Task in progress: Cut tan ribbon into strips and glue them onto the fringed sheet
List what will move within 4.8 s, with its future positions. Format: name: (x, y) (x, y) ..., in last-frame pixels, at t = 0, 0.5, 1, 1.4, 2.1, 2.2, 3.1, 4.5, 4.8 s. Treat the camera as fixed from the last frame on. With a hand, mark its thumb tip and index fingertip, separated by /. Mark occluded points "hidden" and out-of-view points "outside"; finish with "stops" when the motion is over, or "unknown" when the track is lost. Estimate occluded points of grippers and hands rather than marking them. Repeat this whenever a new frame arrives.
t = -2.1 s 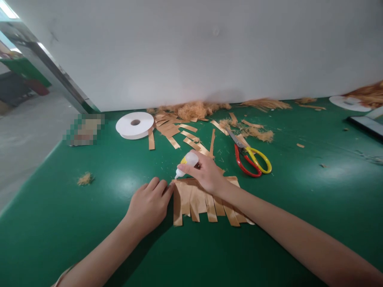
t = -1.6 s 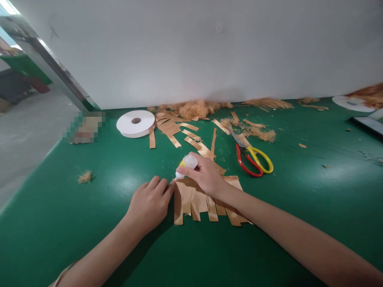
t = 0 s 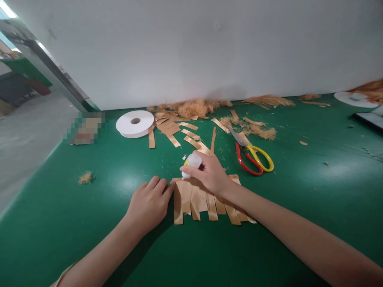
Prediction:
white glue bottle with yellow label: (191, 164) (186, 164) (226, 149) (230, 140) stops
tan ribbon strip: hidden hidden hidden hidden (164, 187) (165, 185) (183, 198) (176, 194) (176, 194)
left hand: (166, 190)/(173, 183) (165, 192)/(173, 185) (164, 192)/(172, 183) (164, 189)/(172, 182) (168, 181)/(170, 181) (169, 181)/(169, 179) (179, 200)/(178, 190) (172, 194)/(162, 185) (168, 197)/(171, 195)
right hand: (181, 168)/(196, 170) (174, 171)/(192, 170) (217, 147)/(225, 152) (236, 145)/(237, 138) unknown

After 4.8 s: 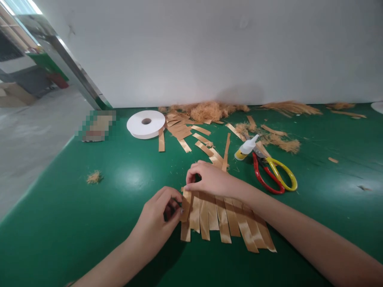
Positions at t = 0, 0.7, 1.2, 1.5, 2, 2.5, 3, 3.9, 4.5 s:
tan ribbon strip: (186, 206) (186, 203) (186, 203) (186, 197) stops
left hand: (178, 208)/(181, 207) (179, 211)/(184, 215) (182, 213)/(187, 208) (184, 212)/(188, 202) (186, 214)/(186, 198) (186, 214)/(187, 198) (189, 214)/(187, 193) (189, 213)/(187, 196) (189, 212)/(188, 199)
right hand: (184, 188)/(191, 188) (184, 186)/(191, 189) (184, 187)/(191, 189) (205, 165)/(216, 171) (229, 180)/(236, 188) (208, 206)/(201, 191) (205, 202)/(197, 189) stops

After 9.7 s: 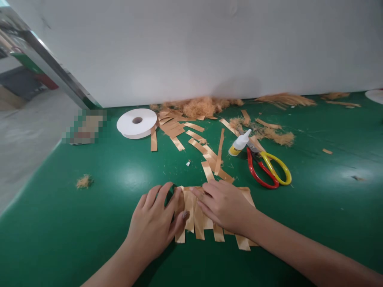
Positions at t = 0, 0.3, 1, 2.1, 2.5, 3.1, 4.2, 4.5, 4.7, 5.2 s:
tan fringed ribbon sheet: (216, 214) (216, 214) (216, 214) (216, 214) (216, 214) (216, 214) (216, 214) (216, 214) (216, 214) (221, 221)
tan ribbon strip: (181, 201) (180, 201) (181, 201) (181, 202) (181, 202) (180, 202) (180, 202) (180, 202) (179, 203) (185, 212)
left hand: (181, 209)/(181, 190) (181, 209)/(181, 191) (179, 209)/(181, 193) (180, 208)/(180, 191) (180, 209)/(182, 191) (181, 209)/(181, 190) (179, 209)/(181, 192) (178, 208)/(182, 195) (174, 210)/(176, 214) (184, 225)/(180, 226)
right hand: (200, 201)/(191, 190) (200, 201)/(191, 190) (199, 201)/(191, 189) (199, 201)/(191, 189) (199, 201)/(191, 189) (200, 201)/(191, 189) (199, 201)/(190, 190) (199, 200)/(191, 189) (201, 196)/(189, 189) (203, 189)/(195, 191)

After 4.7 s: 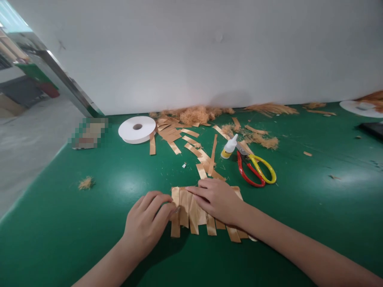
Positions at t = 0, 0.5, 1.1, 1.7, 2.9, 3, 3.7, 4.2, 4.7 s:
tan ribbon strip: (175, 199) (181, 206) (180, 206) (181, 205) (175, 202) stops
left hand: (171, 206)/(173, 210) (180, 218)/(176, 220) (182, 219)/(179, 213) (187, 227)/(188, 208) (180, 190)/(186, 187) (183, 187)/(190, 180) (184, 184)/(187, 181) (178, 182)/(183, 179) (158, 186)/(154, 190)
right hand: (195, 194)/(185, 189) (197, 188)/(191, 190) (196, 189)/(189, 192) (197, 191)/(189, 190) (204, 187)/(192, 184) (205, 187)/(192, 182) (203, 188)/(188, 180) (205, 187)/(190, 181) (208, 173)/(203, 168)

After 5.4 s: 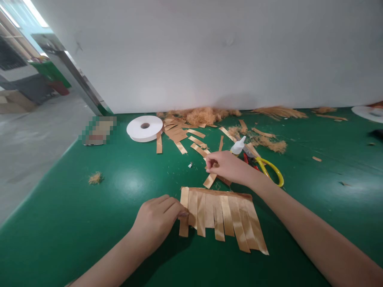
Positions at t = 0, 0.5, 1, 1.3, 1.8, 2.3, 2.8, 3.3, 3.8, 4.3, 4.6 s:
tan ribbon strip: (210, 180) (204, 202) (197, 196) (198, 197) (194, 203) (191, 197) (191, 203) stops
left hand: (182, 208)/(182, 215) (184, 212)/(207, 221) (187, 203)/(200, 220) (188, 205)/(200, 221) (188, 217)/(180, 237) (189, 218)/(195, 216) (188, 210)/(195, 216) (185, 211)/(188, 222) (193, 228)/(191, 218) (189, 217)/(189, 210) (188, 215)/(187, 209)
right hand: (208, 169)/(212, 170) (196, 189)/(193, 187) (199, 187)/(190, 174) (198, 184)/(190, 175) (192, 190)/(192, 191) (191, 181)/(190, 182) (191, 186)/(188, 182) stops

